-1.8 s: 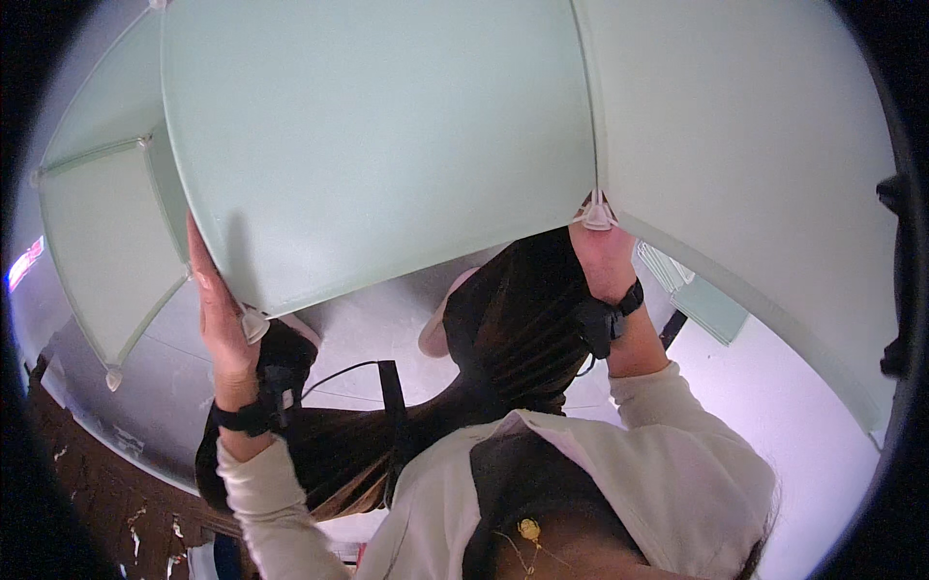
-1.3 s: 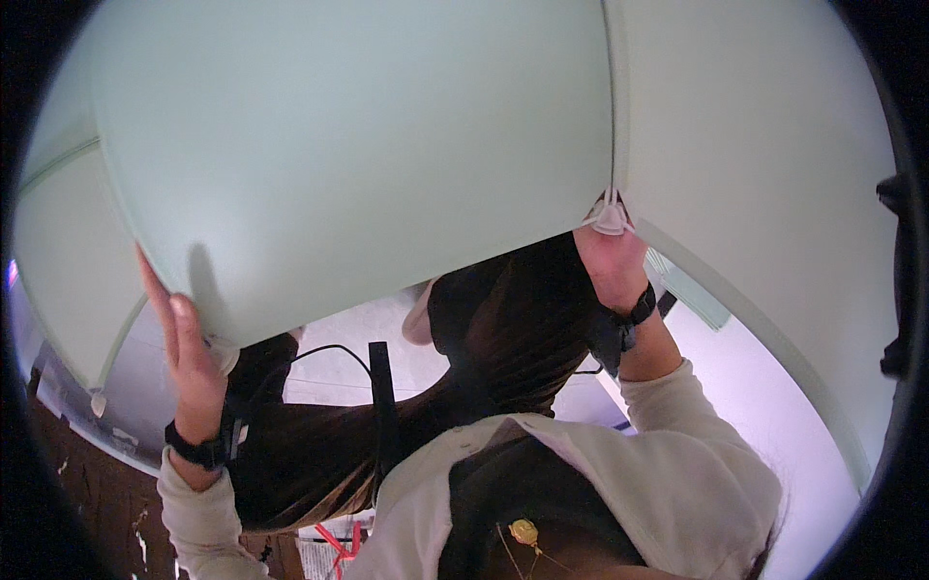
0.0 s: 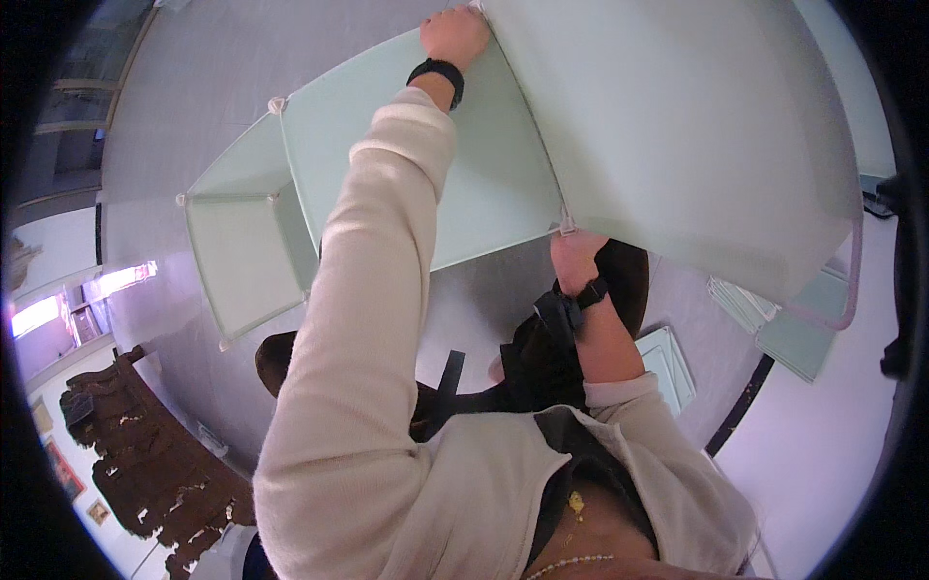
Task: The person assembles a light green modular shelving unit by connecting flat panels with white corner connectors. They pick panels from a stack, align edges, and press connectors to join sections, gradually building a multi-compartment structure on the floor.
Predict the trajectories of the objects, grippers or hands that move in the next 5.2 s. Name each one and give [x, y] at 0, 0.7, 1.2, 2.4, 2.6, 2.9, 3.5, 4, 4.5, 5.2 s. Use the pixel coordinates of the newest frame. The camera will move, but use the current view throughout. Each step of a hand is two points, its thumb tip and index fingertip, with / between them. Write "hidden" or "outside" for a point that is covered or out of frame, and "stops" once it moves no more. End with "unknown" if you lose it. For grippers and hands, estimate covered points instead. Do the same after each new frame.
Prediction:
light green square panel: [801, 333] [801, 333] [801, 333] [801, 333] [801, 333] [801, 333] [801, 333] [808, 316] [781, 311] [790, 338]
left hand: [475, 13]/[460, 17] [461, 21]/[452, 22] [363, 138]/[355, 111] [475, 413]/[449, 414] [457, 434]/[427, 438] [339, 473]/[327, 468] [531, 491]/[515, 482] [614, 525]/[600, 523] [688, 546]/[681, 547] [672, 560]/[668, 556]
right hand: [583, 204]/[576, 195] [582, 202]/[575, 196] [589, 220]/[591, 217] [634, 500]/[625, 496] [647, 518]/[639, 512] [687, 529]/[673, 526] [778, 476]/[772, 476] [822, 382]/[820, 377] [807, 362]/[806, 360] [829, 353]/[830, 352]

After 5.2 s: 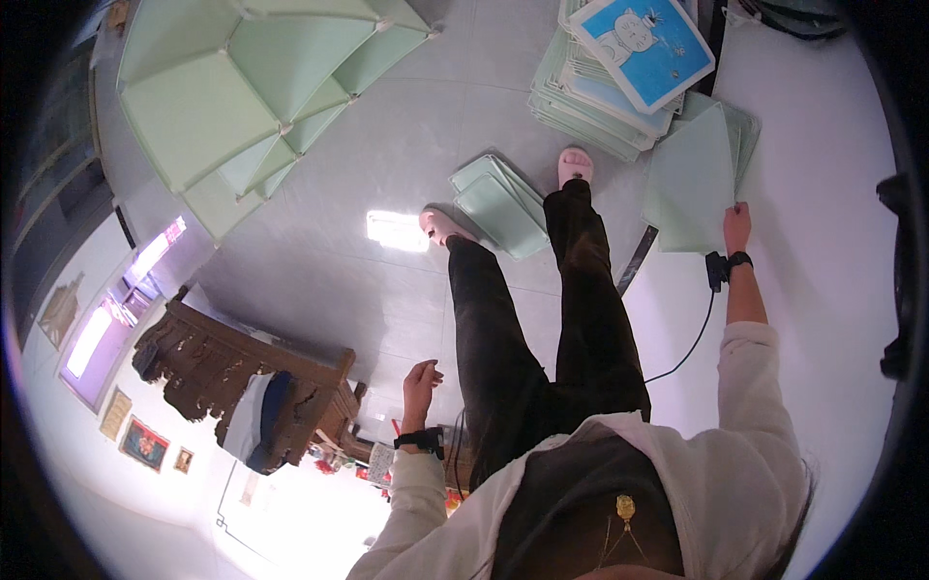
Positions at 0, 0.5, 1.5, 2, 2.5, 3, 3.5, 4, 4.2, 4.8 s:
light green square panel: [694, 181] [700, 192] [302, 325] [243, 311] [205, 288] [185, 252] [195, 234] [181, 240] stops
left hand: [430, 365]/[436, 362] [416, 364]/[423, 360] [272, 389]/[276, 377] [222, 361]/[227, 356] [165, 316]/[171, 306] [139, 240]/[147, 227] [170, 199]/[173, 188] [167, 201]/[169, 195] stops
right hand: [730, 208]/[735, 208] [726, 250]/[735, 231] [284, 378]/[277, 378] [217, 346]/[213, 342] [192, 320]/[186, 312] [179, 309]/[172, 296] [181, 301]/[175, 284] [172, 301]/[166, 283] stops

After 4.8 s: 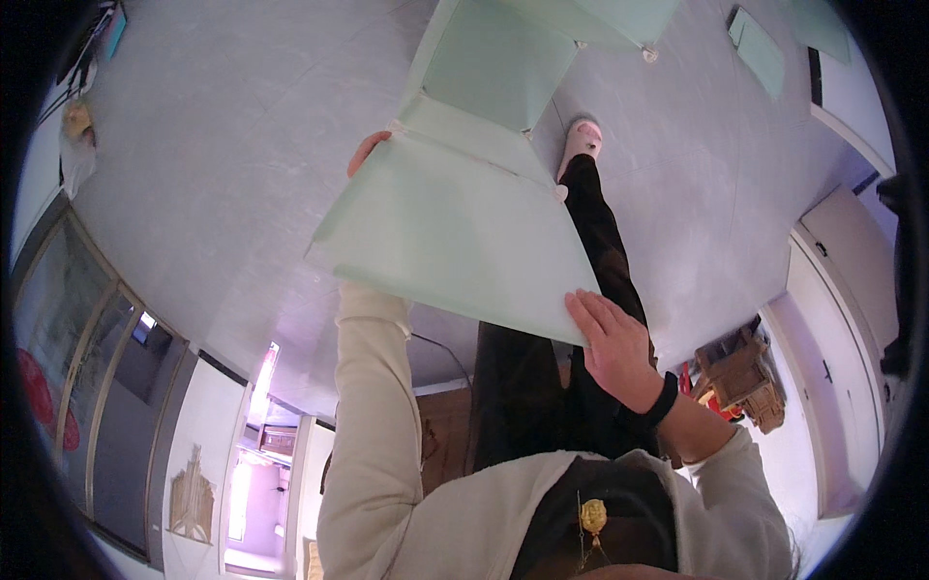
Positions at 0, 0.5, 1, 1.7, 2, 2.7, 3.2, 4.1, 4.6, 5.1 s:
light green square panel: [457, 232] [460, 230] [466, 225] [472, 226] [474, 217] [480, 223] [478, 227] [493, 226] [505, 231] [505, 231]
left hand: [393, 153]/[392, 138] [394, 153]/[396, 141] [400, 154]/[396, 139] [331, 215]/[345, 183] [337, 181]/[347, 169] [336, 188]/[345, 178] [332, 192]/[343, 182] [319, 181]/[309, 167] [672, 307]/[668, 290] [787, 237]/[776, 220]
right hand: [590, 334]/[574, 297] [585, 335]/[573, 295] [598, 324]/[584, 285] [606, 310]/[588, 279] [595, 313]/[583, 280] [590, 306]/[582, 275] [584, 302]/[577, 273] [575, 296]/[572, 264] [725, 273]/[721, 258] [801, 248]/[796, 242]

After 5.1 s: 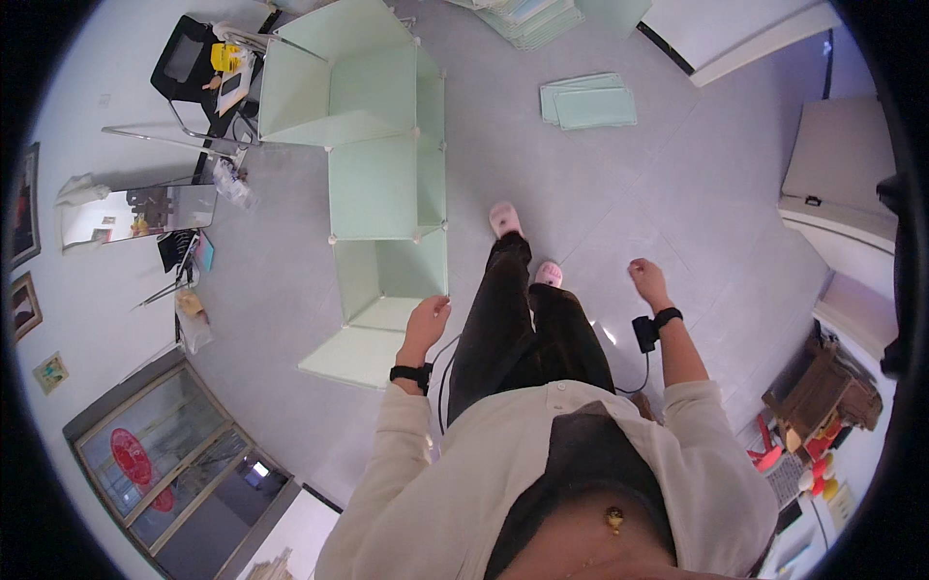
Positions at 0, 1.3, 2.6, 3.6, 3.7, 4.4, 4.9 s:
light green square panel: [615, 14] outside [554, 1] [371, 234] [377, 254] [415, 261] [382, 238]
left hand: [448, 306]/[446, 299] [395, 115]/[401, 126] [471, 158]/[474, 164] [451, 312]/[461, 297] [404, 334]/[407, 310] [427, 330]/[425, 323] [410, 318]/[422, 301]
right hand: [629, 267]/[631, 264] outside outside [391, 182]/[388, 183] [385, 224]/[376, 236] [425, 209]/[434, 203] [412, 178]/[415, 179]

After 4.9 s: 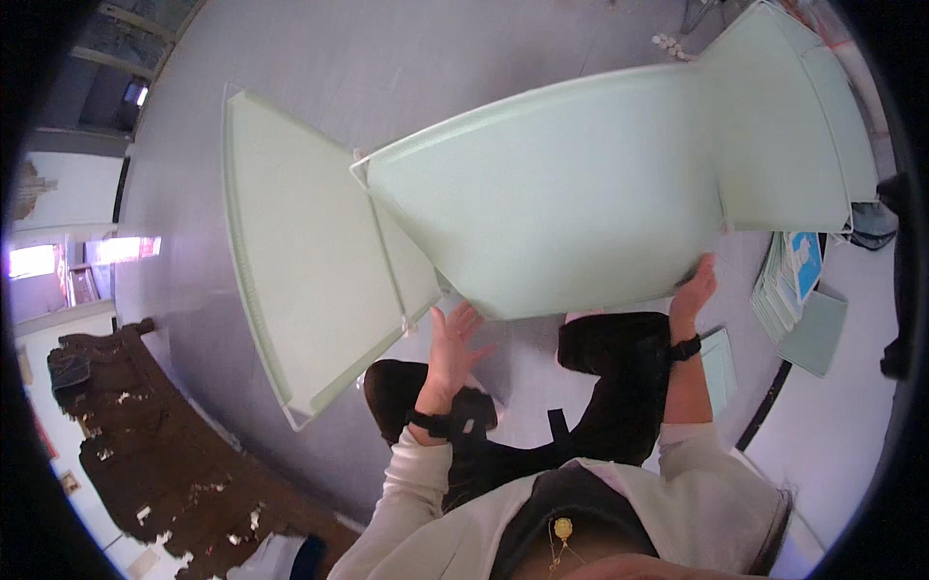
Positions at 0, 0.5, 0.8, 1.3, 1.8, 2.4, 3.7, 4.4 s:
light green square panel: [559, 196] [600, 283] [584, 268] [486, 212] stops
left hand: [444, 309]/[468, 302] [496, 252]/[479, 216] [489, 244]/[471, 214] [406, 342]/[383, 329] [418, 305]/[409, 294] [416, 308]/[415, 305] [418, 310]/[418, 307] [431, 324]/[417, 308]
right hand: [700, 257]/[687, 254] [730, 273]/[705, 245] [705, 302]/[700, 283] [605, 227]/[605, 215] [595, 217]/[596, 206] [596, 219]/[597, 209] [603, 223]/[600, 212] [602, 212]/[603, 202]

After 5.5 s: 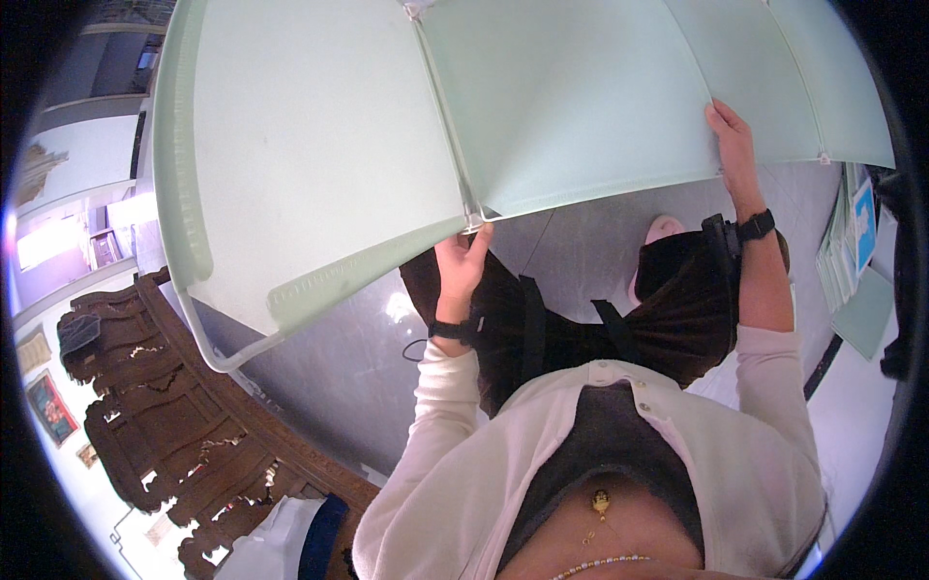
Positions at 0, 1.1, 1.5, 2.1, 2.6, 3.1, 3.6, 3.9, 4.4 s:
light green square panel: [573, 94] [567, 93] [567, 94] [560, 99] [558, 99] [564, 94] [561, 94] [549, 91] [543, 96]
left hand: [488, 229]/[476, 211] [442, 201]/[448, 186] [439, 209]/[445, 198] [434, 204]/[441, 200] [516, 258]/[525, 258] [668, 184]/[672, 183] [660, 198]/[659, 195] [663, 196]/[665, 196] [603, 293]/[601, 283]
right hand: [707, 107]/[703, 100] [705, 102]/[699, 115] [703, 102]/[703, 122] [693, 103]/[693, 117] [680, 116]/[688, 135] [704, 167]/[696, 146] [707, 186]/[697, 148] [747, 180]/[734, 141] [828, 146]/[814, 128]

